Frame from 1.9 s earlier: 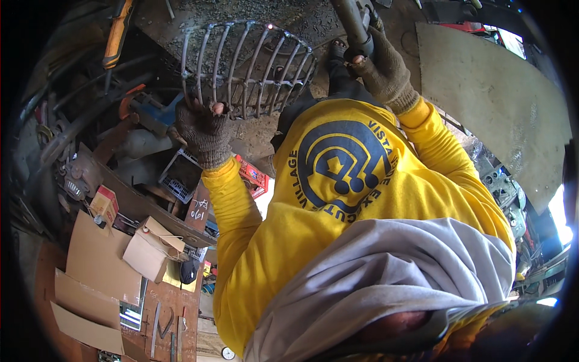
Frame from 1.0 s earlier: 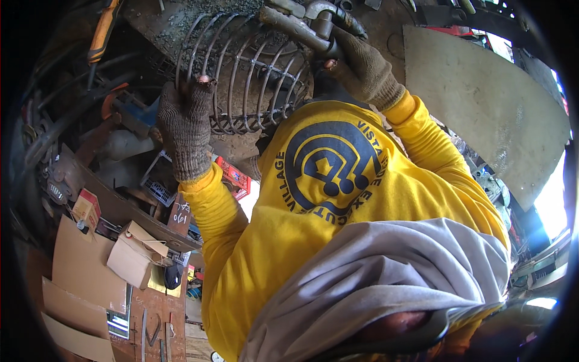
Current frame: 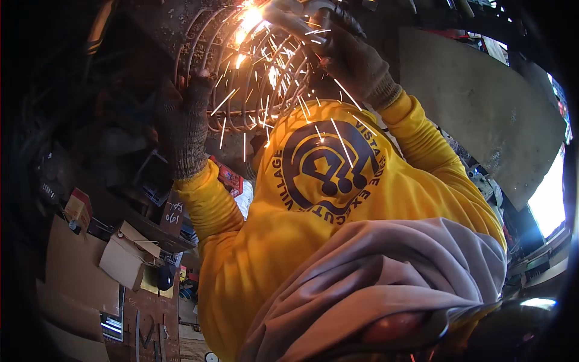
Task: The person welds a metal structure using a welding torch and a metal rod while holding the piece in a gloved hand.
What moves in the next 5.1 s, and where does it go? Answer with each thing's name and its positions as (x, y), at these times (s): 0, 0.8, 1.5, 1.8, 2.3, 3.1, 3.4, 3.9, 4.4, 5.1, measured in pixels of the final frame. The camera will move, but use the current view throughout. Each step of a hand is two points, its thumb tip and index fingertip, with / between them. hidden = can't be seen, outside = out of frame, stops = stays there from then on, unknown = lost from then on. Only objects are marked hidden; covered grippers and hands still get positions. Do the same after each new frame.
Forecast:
welded metal rod cage: (241, 69) (242, 68) (242, 68) (242, 66) (240, 68) (240, 68) (240, 68) (238, 67) (233, 57) (230, 63)
welding electrode holder: (299, 25) (299, 23) (304, 27) (308, 23) (303, 23) (297, 23) (303, 28) (333, 18) (336, 20) (340, 20)
left hand: (208, 72)/(191, 86) (210, 71)/(193, 78) (207, 72)/(195, 91) (208, 73)/(192, 71) (208, 72)/(192, 70) (210, 74)/(186, 82) (205, 72)/(188, 83) (207, 75)/(190, 69) (214, 80)/(185, 88) (170, 105)/(174, 96)
right hand: (323, 64)/(323, 37) (325, 63)/(326, 26) (317, 62)/(319, 32) (327, 56)/(326, 24) (324, 58)/(325, 27) (321, 62)/(321, 27) (319, 59)/(318, 30) (338, 49)/(345, 14) (338, 52)/(345, 22) (346, 48)/(348, 23)

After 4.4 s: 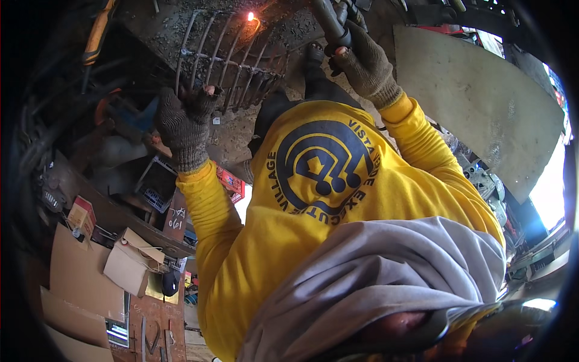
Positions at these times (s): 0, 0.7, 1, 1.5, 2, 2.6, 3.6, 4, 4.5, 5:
welded metal rod cage: (232, 62) (229, 68) (223, 72) (219, 75) (223, 77) (239, 74) stops
welding electrode holder: (331, 22) (335, 21) (335, 23) (336, 22) (337, 22) (305, 24) (292, 26) (291, 25) (285, 30) (289, 24)
left hand: (215, 86)/(185, 94) (172, 111)/(175, 103) (157, 117)/(160, 109) (185, 115)/(163, 107) (184, 113)/(167, 107) (210, 85)/(184, 97) (203, 79)/(194, 67) (205, 77)/(189, 64) stops

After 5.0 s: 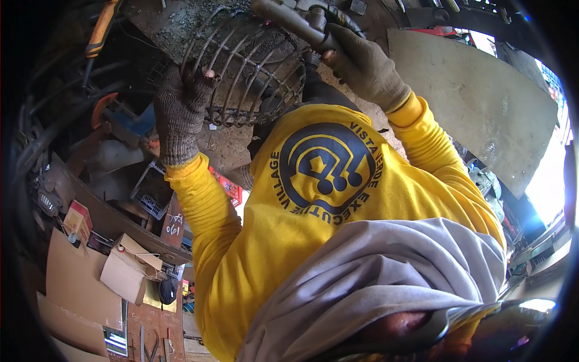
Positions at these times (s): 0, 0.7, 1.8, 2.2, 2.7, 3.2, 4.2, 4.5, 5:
welded metal rod cage: (244, 67) (246, 67) (225, 63) (136, 64) (92, 39) (112, 21) (115, 4) stops
welding electrode holder: (293, 22) (292, 25) (404, 28) (410, 25) (428, 42) (453, 77) (418, 46) (419, 53) (390, 67)
left hand: (213, 69)/(194, 56) (216, 70)/(194, 70) (189, 74)/(168, 83) (86, 61)/(76, 72) unknown
right hand: (326, 57)/(328, 23) (323, 62)/(328, 24) (382, 64)/(399, 44) (390, 61)/(405, 45) (407, 61)/(411, 42) (447, 78)/(433, 58) (410, 48)/(411, 54) (410, 51)/(413, 51) (383, 77)/(389, 73)

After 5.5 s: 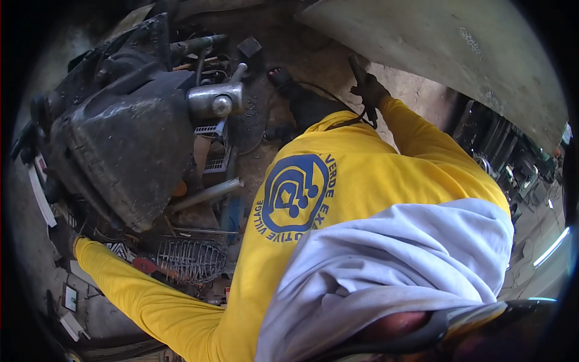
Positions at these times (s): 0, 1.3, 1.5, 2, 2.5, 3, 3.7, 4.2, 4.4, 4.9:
welding electrode holder: (359, 74) (353, 75) (344, 68) (329, 55) (343, 57) (276, 200) (288, 293) stops
long welding rod: hidden hidden hidden hidden hidden (190, 348) (239, 340) (242, 337) (245, 338) (251, 345)
left hand: (53, 204)/(51, 223) (51, 212)/(49, 229) (65, 253)/(69, 258) (59, 248)/(63, 244) (67, 236)/(71, 237) (192, 338)/(184, 345) (245, 335)/(237, 339) (253, 328)/(245, 335) (255, 337)/(243, 333) (260, 346)/(250, 341)
right hand: (353, 89)/(364, 78) (348, 91)/(350, 71) (341, 89)/(344, 71) (331, 76)/(336, 65) (340, 78)/(346, 66) (295, 236)/(258, 186) (312, 298)/(277, 281) (314, 296)/(282, 277) stops

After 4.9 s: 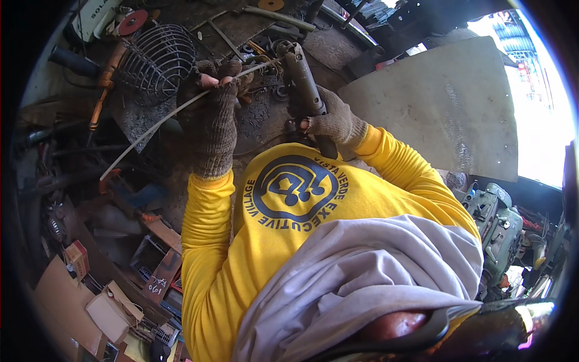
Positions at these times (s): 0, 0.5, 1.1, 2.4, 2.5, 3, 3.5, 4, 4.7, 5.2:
welded metal rod cage: (158, 62) (158, 62) (158, 62) (158, 62) (158, 62) (151, 103) (147, 116) (160, 107) (166, 111) (168, 115)
welding electrode holder: (303, 83) (306, 82) (310, 79) (371, 90) (368, 85) (358, 72) (349, 74) (350, 79) stops
long welding rod: (188, 102) (190, 100) (190, 73) (368, 44) (364, 42) (341, 37) (330, 41) (335, 48) (336, 51) (341, 52)
left hand: (233, 78)/(219, 78) (239, 77)/(222, 76) (247, 58)/(235, 51) (145, 55)/(137, 60) (137, 59)/(131, 65) (105, 136)/(87, 135) (90, 156)/(99, 128) (105, 137)/(117, 113) (112, 139)/(127, 120) (123, 139)/(141, 124)
right hand: (302, 128)/(292, 98) (304, 127)/(293, 97) (319, 118)/(304, 113) (355, 109)/(342, 96) (355, 104)/(342, 93) (350, 89)/(337, 87) (340, 92)/(328, 91) (340, 98)/(329, 98) stops

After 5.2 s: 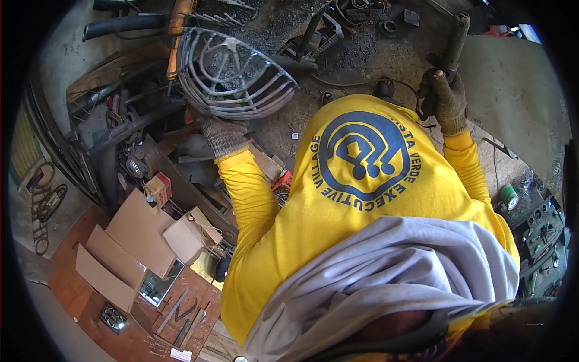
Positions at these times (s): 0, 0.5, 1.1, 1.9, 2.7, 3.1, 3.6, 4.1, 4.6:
welded metal rod cage: (235, 74) (238, 72) (236, 81) (264, 79) (288, 69) (294, 70) (301, 65) (312, 58) (316, 58)
welding electrode holder: (454, 47) (509, 34) hidden hidden hidden hidden hidden hidden hidden
metal chipping hammer: outside outside outside outside outside outside (327, 21) (334, 21) (340, 23)
left hand: (190, 102)/(208, 80) (255, 97)/(241, 78) (208, 120)/(223, 97) (218, 112)/(229, 98) (249, 74)/(245, 81) (251, 73)/(249, 81) (256, 65)/(253, 72) (267, 58)/(262, 64) (272, 55)/(265, 62)
right hand: (436, 70)/(428, 58) (485, 50)/(484, 42) unknown

